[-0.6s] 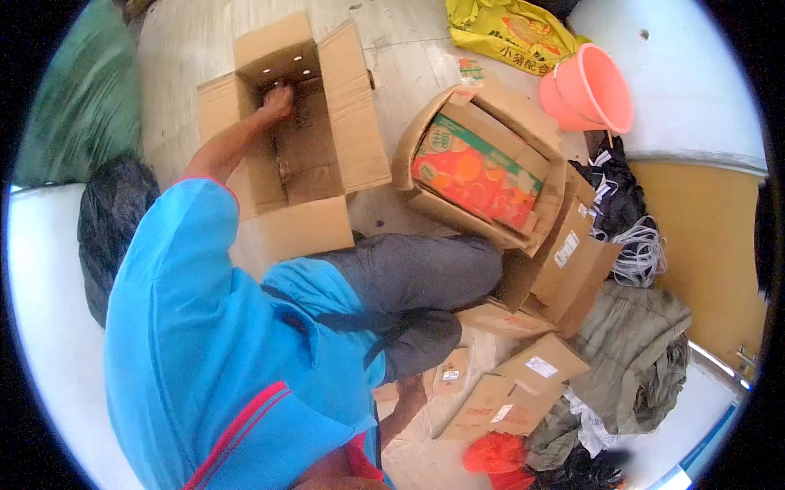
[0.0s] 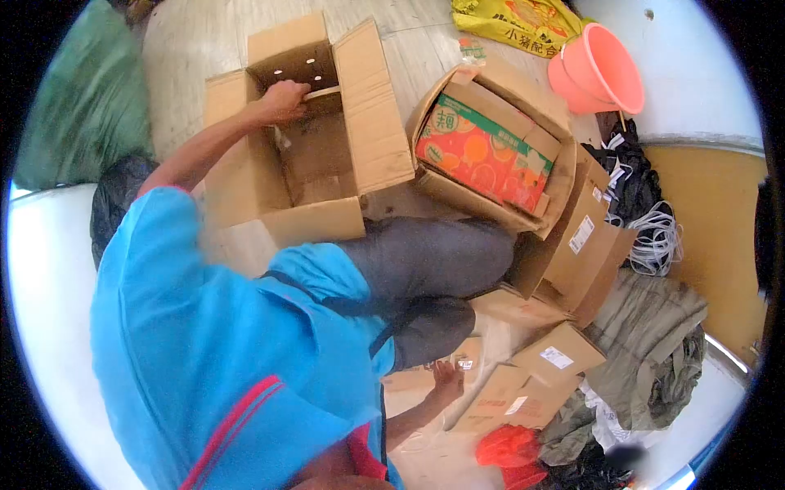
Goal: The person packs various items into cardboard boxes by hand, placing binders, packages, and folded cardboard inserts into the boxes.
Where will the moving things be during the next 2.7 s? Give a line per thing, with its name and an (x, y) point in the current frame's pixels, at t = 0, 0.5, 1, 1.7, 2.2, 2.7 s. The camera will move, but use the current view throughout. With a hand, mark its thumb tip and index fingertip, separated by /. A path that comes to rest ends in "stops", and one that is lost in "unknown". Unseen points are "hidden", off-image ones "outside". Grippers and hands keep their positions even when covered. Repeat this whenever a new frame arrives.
flattened brown cardboard piece: (316, 145) (252, 74) (344, 94) (486, 161) (498, 148) (495, 146)
open brown cardboard box with holes: (309, 137) (309, 143) (303, 114) stops
left hand: (299, 104)/(300, 94) (199, 22)/(204, 6) (214, 15)/(233, 3) (441, 114)/(442, 97) (456, 139)/(448, 125) (447, 113)/(484, 107)
right hand: (469, 368)/(461, 360) (501, 337)/(497, 327) (459, 270)/(464, 254) (524, 200)/(550, 199) (530, 179)/(538, 182) (526, 188)/(530, 184)

